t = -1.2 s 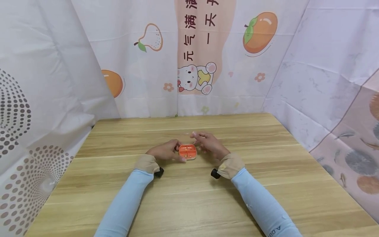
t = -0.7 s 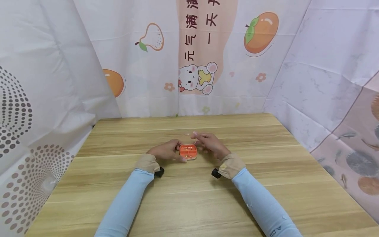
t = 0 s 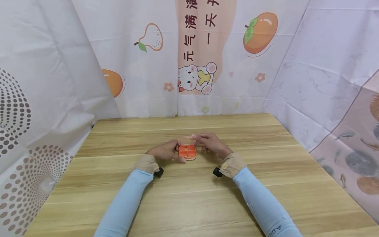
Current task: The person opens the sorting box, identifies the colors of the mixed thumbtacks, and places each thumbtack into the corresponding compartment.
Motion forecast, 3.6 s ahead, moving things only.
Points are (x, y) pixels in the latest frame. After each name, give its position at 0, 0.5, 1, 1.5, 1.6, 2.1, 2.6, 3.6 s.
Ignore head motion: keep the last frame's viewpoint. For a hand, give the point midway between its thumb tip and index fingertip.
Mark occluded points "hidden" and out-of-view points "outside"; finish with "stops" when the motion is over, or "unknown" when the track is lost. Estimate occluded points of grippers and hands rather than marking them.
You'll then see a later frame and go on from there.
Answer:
right hand: (196, 138) (197, 141) (197, 142) (197, 145) (197, 145) (196, 147) (196, 149) (196, 153)

